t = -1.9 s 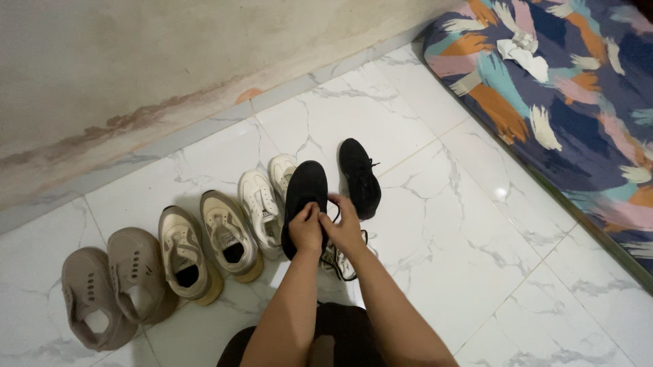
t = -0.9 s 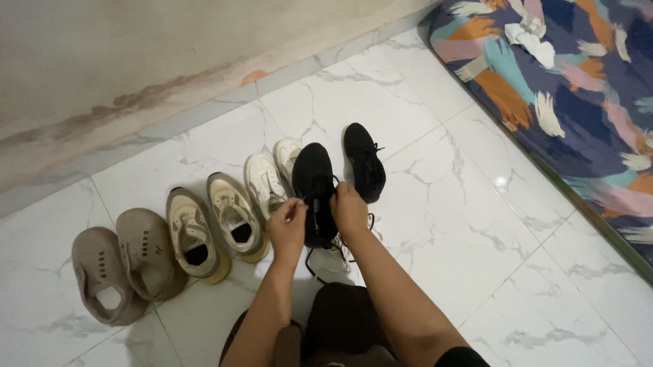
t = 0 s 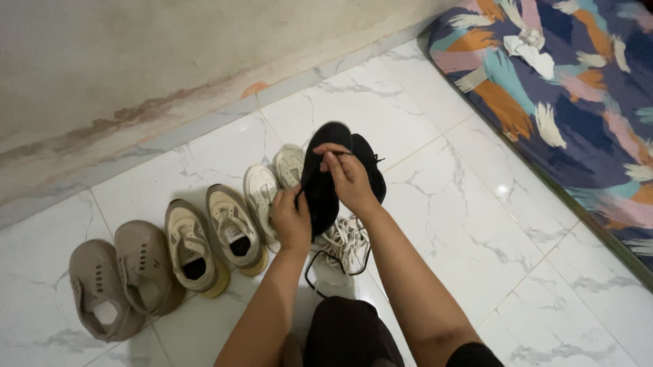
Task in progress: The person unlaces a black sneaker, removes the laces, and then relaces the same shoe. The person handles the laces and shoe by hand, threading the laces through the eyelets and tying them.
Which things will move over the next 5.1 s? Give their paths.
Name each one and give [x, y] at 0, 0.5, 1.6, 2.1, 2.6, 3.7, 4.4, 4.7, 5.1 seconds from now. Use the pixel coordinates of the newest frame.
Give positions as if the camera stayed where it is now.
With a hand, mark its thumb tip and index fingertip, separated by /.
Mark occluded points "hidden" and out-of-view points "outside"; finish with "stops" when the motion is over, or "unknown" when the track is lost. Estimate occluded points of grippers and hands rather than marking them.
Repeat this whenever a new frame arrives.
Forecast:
black sneaker: [322, 178] [326, 171] [321, 169] [315, 169] [314, 173] [334, 154] [311, 126] [316, 143] [283, 149]
black shoelace: [324, 168] [314, 185] [311, 186] [324, 180] [315, 190] [282, 172] [339, 135] [379, 124] [442, 121]
left hand: [301, 196]/[300, 188] [310, 186]/[304, 185] [303, 189]/[302, 186] [299, 188]/[299, 187] [291, 205]/[296, 203] [204, 193]/[206, 191] [304, 173]/[289, 137] [296, 181]/[284, 145] [267, 186]/[254, 152]
right hand: [328, 156]/[317, 157] [318, 179]/[319, 175] [313, 193]/[317, 191] [324, 193]/[327, 180] [328, 191]/[335, 184] [355, 173]/[352, 168] [364, 136]/[335, 146] [433, 108]/[413, 113] [647, 105]/[641, 106]

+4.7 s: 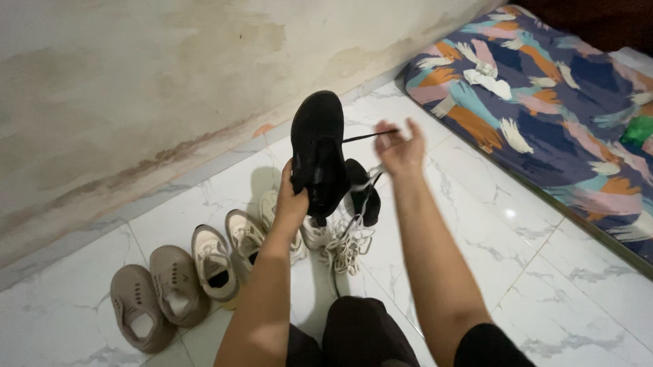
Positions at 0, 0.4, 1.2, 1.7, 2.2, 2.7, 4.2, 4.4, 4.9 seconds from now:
black sneaker: [318, 155] [292, 161] [320, 194] [324, 167] [337, 156] [345, 144] [349, 138] stops
black shoelace: [369, 138] [424, 133] [345, 155] [342, 138] [364, 154] [377, 142] [401, 147] [402, 148] [394, 152]
left hand: [305, 188]/[293, 159] [281, 192]/[269, 165] [309, 222]/[297, 197] [313, 198]/[301, 170] [323, 188]/[310, 157] [331, 179]/[319, 147] [334, 173]/[323, 141] [336, 175]/[323, 142] [339, 173]/[323, 141]
right hand: [411, 120]/[396, 127] [582, 101]/[577, 102] [352, 155]/[348, 149] [327, 141]/[337, 133] [337, 126]/[347, 115] [354, 107]/[347, 112] [360, 111]/[354, 104] [362, 116]/[361, 110] [352, 117]/[357, 115]

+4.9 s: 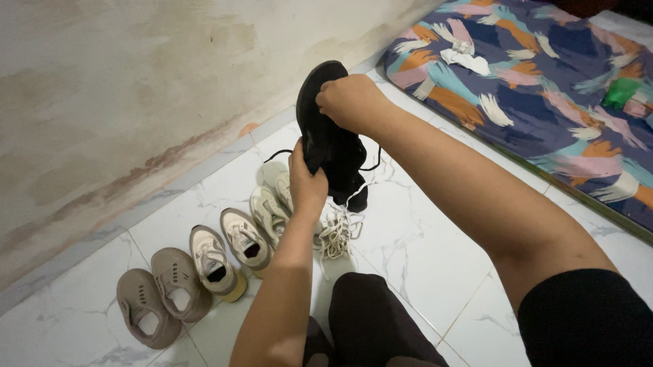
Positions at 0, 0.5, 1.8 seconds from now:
black shoelace: [369, 141] [355, 143] [329, 133]
right hand: [324, 111]/[329, 108] [326, 119]/[330, 103] [327, 125]/[330, 118]

